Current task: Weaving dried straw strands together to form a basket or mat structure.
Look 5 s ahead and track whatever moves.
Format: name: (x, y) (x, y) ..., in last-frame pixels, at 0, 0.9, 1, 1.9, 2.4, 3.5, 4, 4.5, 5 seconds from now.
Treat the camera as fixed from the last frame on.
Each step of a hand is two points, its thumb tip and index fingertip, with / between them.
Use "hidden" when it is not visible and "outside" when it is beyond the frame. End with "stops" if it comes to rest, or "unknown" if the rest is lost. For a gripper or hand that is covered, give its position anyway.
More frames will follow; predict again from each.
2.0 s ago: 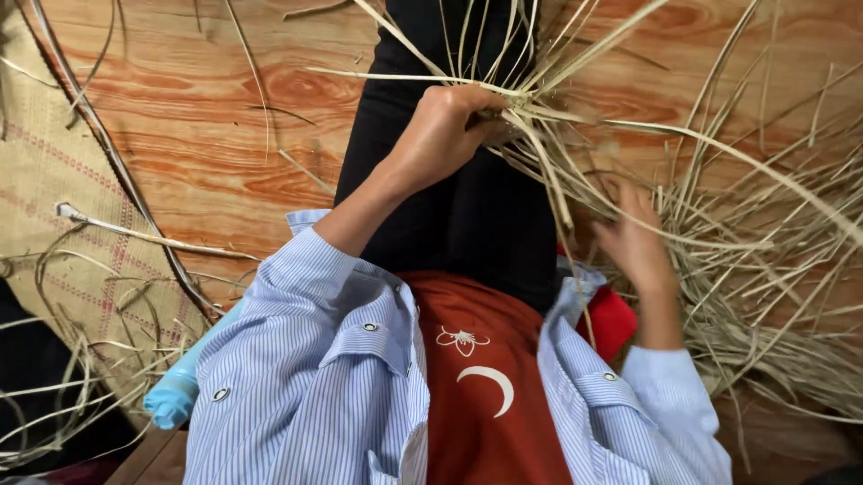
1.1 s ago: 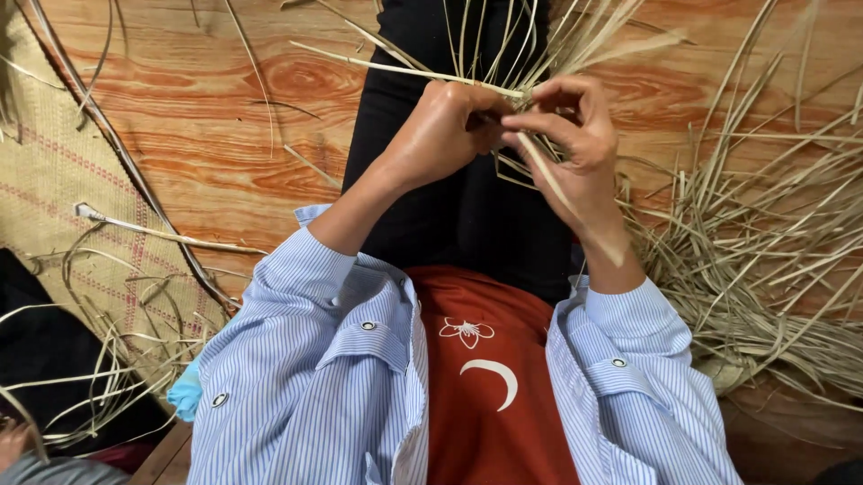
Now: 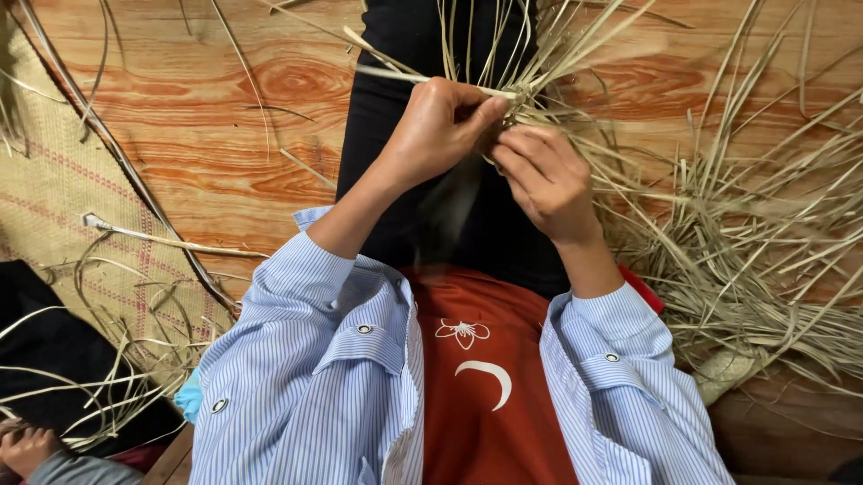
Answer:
left hand: (504, 109)/(496, 123) (490, 113)/(507, 107) (491, 114)/(505, 109) (494, 116)/(481, 116) (485, 96)/(481, 91) (493, 108)/(491, 108) (497, 104)/(489, 104) (489, 122)/(501, 114) (496, 131)/(506, 118)
right hand: (498, 157)/(495, 146) (517, 115)/(528, 99) (510, 115)/(520, 105) (502, 140)/(509, 135) (504, 132)/(507, 126) (549, 116)/(548, 110) (514, 135)/(525, 123) (510, 136)/(515, 119) (516, 137)/(523, 124)

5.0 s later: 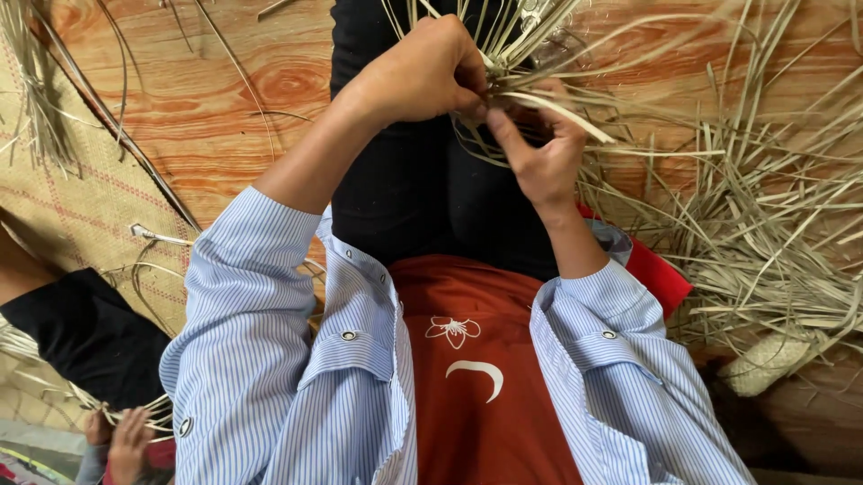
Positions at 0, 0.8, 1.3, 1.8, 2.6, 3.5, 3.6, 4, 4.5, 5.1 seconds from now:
small partly woven straw basket with long loose strands: (494, 86) (493, 85) (492, 87) (486, 81) (482, 78) (482, 76) (473, 82) (468, 78) (469, 76) (456, 69)
left hand: (474, 112)/(483, 95) (470, 85)/(471, 88) (455, 95)/(464, 91) (468, 77)/(466, 73) (461, 89)/(466, 86) (462, 72)/(463, 75) (454, 61)/(456, 58) (437, 103)/(442, 98) (452, 97)/(452, 95) (407, 71)/(411, 50)
right hand: (491, 116)/(500, 101) (503, 105)/(510, 106) (504, 103)/(509, 95) (502, 104)/(504, 97) (495, 94)/(497, 87) (501, 92)/(498, 83) (500, 90)/(499, 87) (498, 93)/(501, 85) (496, 90)/(496, 77) (513, 64)/(519, 58)

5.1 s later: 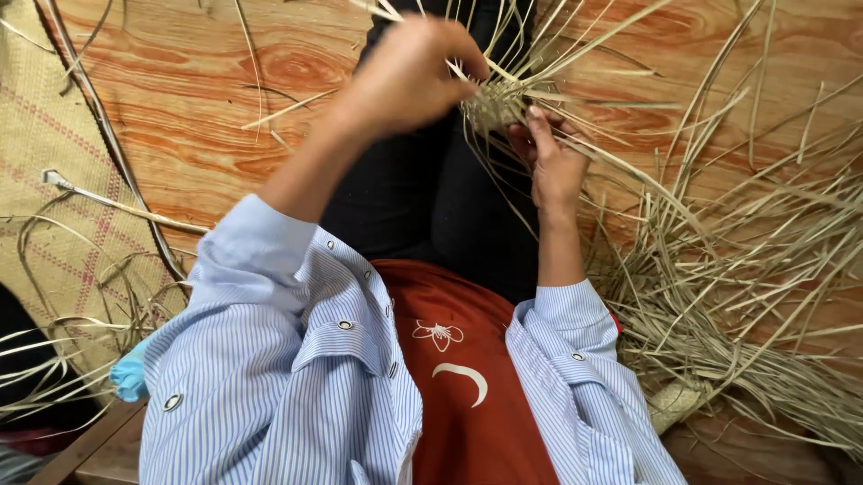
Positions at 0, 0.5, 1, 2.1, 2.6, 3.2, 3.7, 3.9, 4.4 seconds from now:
small partly woven straw basket with long loose strands: (496, 104) (497, 103) (499, 107) (505, 107) (511, 106) (507, 103) (508, 112) (507, 120) (500, 111)
left hand: (468, 92)/(479, 75) (496, 93)/(494, 110) (494, 109)/(494, 106) (503, 115)/(507, 105) (499, 119)/(503, 114) (498, 108)/(501, 115) (503, 120)/(501, 121) (492, 140)/(494, 136) (488, 129)/(489, 122)
right hand: (534, 115)/(536, 112) (517, 119)/(518, 119) (514, 125)/(517, 120) (523, 115)/(523, 101) (527, 137)/(523, 119) (535, 186)/(524, 162) (515, 121)/(522, 101) (525, 110)/(525, 106) (528, 97)/(528, 95)

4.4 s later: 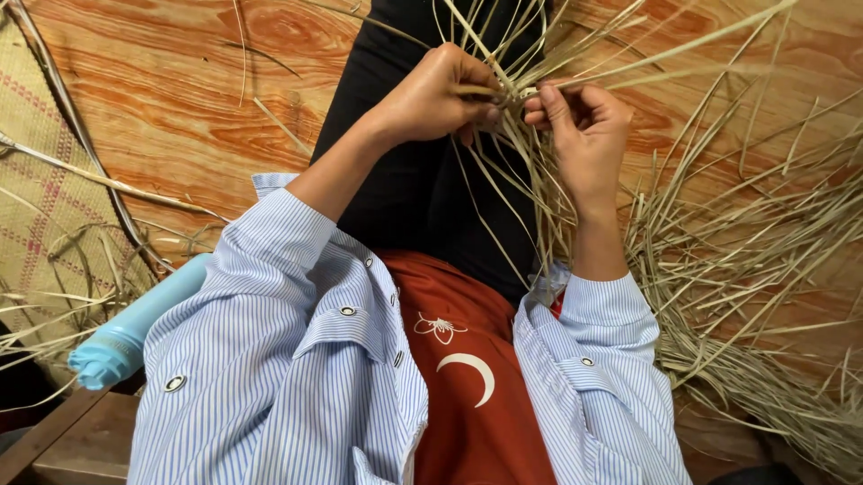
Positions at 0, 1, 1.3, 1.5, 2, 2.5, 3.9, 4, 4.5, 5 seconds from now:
left hand: (497, 120)/(499, 113) (502, 104)/(508, 102) (504, 90)/(506, 102) (512, 109)/(510, 105) (506, 115)/(505, 112) (507, 116)/(509, 108) (504, 135)/(513, 104) (505, 130)/(507, 106) (511, 100)/(474, 100) (501, 117)/(503, 100)
right hand: (540, 91)/(540, 89) (522, 105)/(517, 95) (525, 104)/(523, 91) (529, 102)/(533, 88) (523, 108)/(519, 94) (544, 98)/(551, 78) (531, 136)/(534, 119) (527, 136)/(526, 121) (511, 140)/(510, 124) (523, 135)/(522, 116)

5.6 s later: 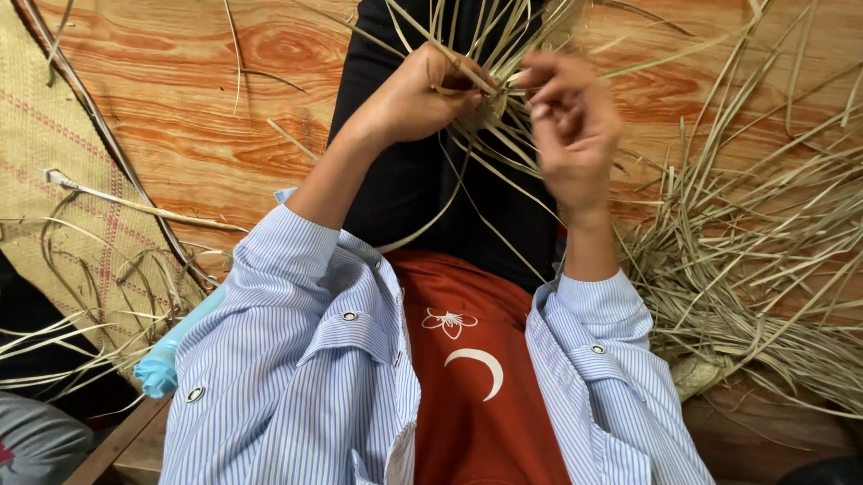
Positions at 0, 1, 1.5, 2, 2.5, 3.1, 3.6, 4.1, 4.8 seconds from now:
small partly woven straw basket with long loose strands: (491, 102) (470, 103) (486, 103) (475, 116) (486, 95) (505, 52) outside (499, 27) (569, 51)
left hand: (475, 101)/(496, 91) (424, 78)/(421, 66) (464, 125)/(469, 95) (451, 123)/(433, 87) (473, 56)/(499, 51) outside outside outside (462, 103)/(513, 82)
right hand: (535, 111)/(543, 89) (508, 102)/(511, 73) (507, 110)/(514, 88) (510, 148)/(514, 135) (542, 160)/(547, 151) (438, 199)/(480, 134) (490, 202)/(503, 175) (474, 168)/(464, 127) (617, 28)/(573, 0)

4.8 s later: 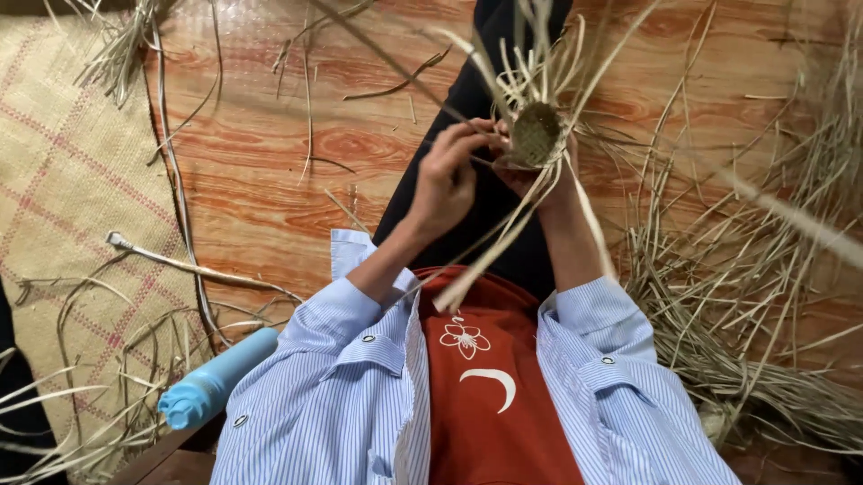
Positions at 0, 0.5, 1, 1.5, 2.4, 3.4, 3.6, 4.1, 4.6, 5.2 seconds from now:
small partly woven straw basket with long loose strands: (534, 135) (557, 127) (524, 120) (514, 132) (508, 117) (519, 122) (523, 127) (529, 123) (518, 126) (520, 119)
left hand: (469, 158)/(503, 137) (520, 103)/(532, 54) (505, 149)/(508, 100) (477, 154)/(481, 118) (513, 175)/(510, 130) (530, 137)/(508, 109) (514, 138)/(512, 110) (522, 139)/(515, 122) (529, 152)/(523, 123) (515, 128)/(510, 113)
right hand: (563, 129)/(532, 116) (548, 115)/(519, 113) (503, 123)/(482, 128) (478, 155)/(459, 162) (517, 96)/(523, 86) (523, 114)/(527, 109) (532, 108)/(533, 115) (625, 92)/(629, 93) (517, 121)/(523, 120) (537, 115)/(536, 107)

